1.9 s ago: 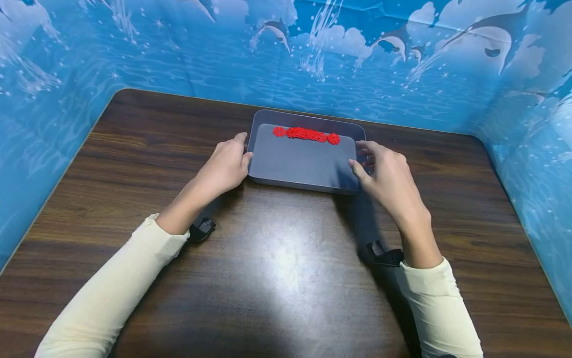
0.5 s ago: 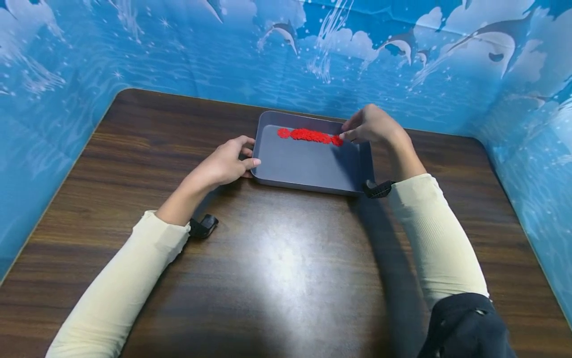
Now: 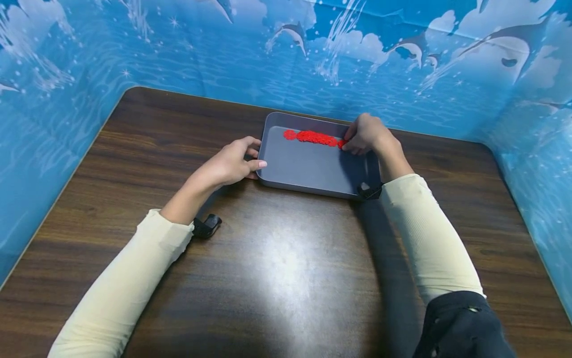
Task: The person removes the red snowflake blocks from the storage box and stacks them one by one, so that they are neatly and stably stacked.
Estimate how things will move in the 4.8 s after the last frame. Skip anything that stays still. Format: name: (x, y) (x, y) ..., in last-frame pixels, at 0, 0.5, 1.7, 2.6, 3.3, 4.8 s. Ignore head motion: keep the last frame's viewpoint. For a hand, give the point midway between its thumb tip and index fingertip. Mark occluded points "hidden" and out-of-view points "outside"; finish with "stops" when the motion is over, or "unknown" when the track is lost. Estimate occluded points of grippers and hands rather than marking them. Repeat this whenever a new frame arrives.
red snowflake block: (342, 144) (342, 146) (356, 146) (394, 171) stops
right hand: (338, 145) (339, 148) (352, 143) (394, 169) (390, 170) (337, 150)

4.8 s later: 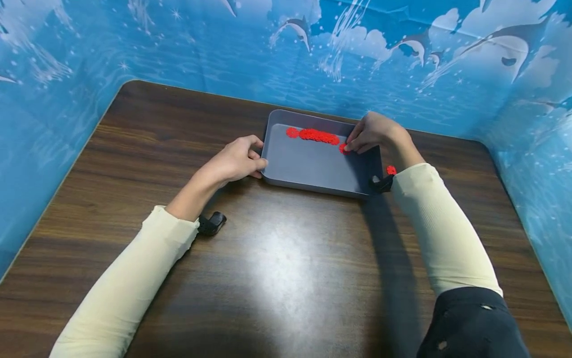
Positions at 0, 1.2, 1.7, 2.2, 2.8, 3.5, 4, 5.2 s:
red snowflake block: (344, 148) (342, 155) (341, 150) (368, 143) (394, 162) (392, 169) stops
right hand: (339, 147) (335, 153) (337, 147) (364, 142) (391, 160) (391, 167) (389, 165) (363, 135)

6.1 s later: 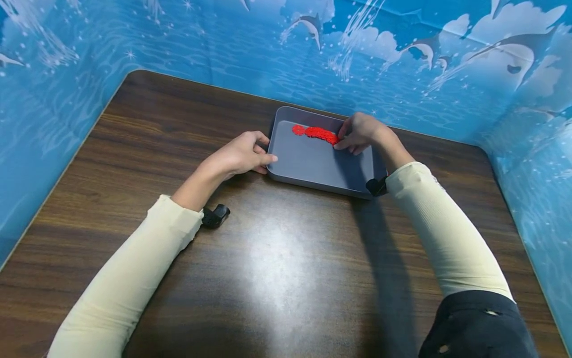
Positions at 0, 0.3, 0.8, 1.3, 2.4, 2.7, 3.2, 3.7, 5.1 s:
red snowflake block: (334, 140) (335, 141) (336, 143) (340, 145) (399, 150) (403, 163) (397, 169) stops
right hand: (331, 144) (331, 146) (332, 146) (335, 142) (395, 148) (400, 161) (396, 166) (395, 166) (382, 138)

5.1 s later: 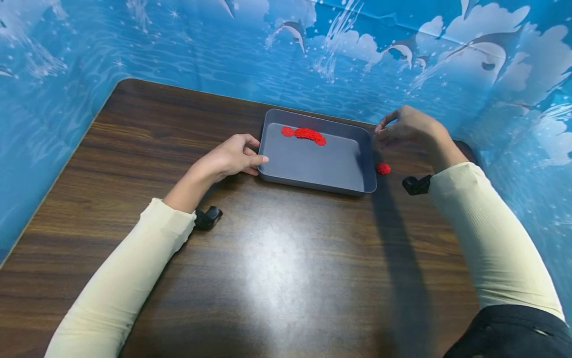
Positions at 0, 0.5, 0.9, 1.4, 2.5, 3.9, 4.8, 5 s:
red snowflake block: (321, 141) (321, 141) (321, 141) (316, 139) (324, 144) (368, 143) (386, 162) (384, 164)
right hand: (369, 136) (341, 130) (320, 135) (313, 142) (320, 144) (364, 141) (383, 160) (382, 161)

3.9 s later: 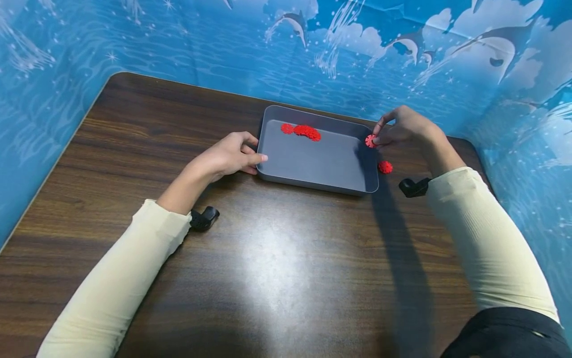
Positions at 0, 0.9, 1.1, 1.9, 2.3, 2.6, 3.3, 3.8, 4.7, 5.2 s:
red snowflake block: (371, 141) (388, 161) (387, 163) stops
right hand: (366, 139) (385, 158) (384, 160) (385, 162) (388, 156) (383, 148) (353, 134) (322, 140) (305, 141) (307, 140)

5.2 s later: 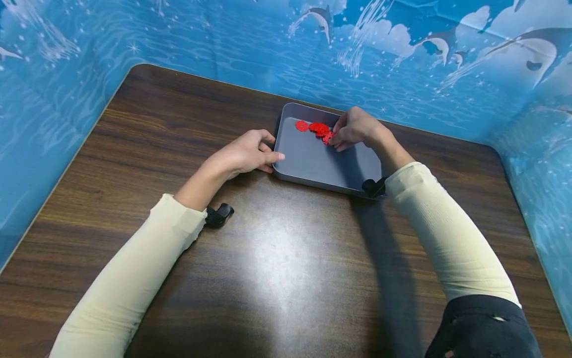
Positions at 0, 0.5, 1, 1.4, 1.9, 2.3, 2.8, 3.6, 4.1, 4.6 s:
red snowflake block: (328, 138) (336, 142) (352, 140) (372, 139) (392, 144) (404, 154) (410, 167) (407, 168) stops
right hand: (324, 140) (331, 140) (346, 138) (365, 137) (386, 143) (402, 152) (411, 164) (407, 165) (407, 164) (394, 147)

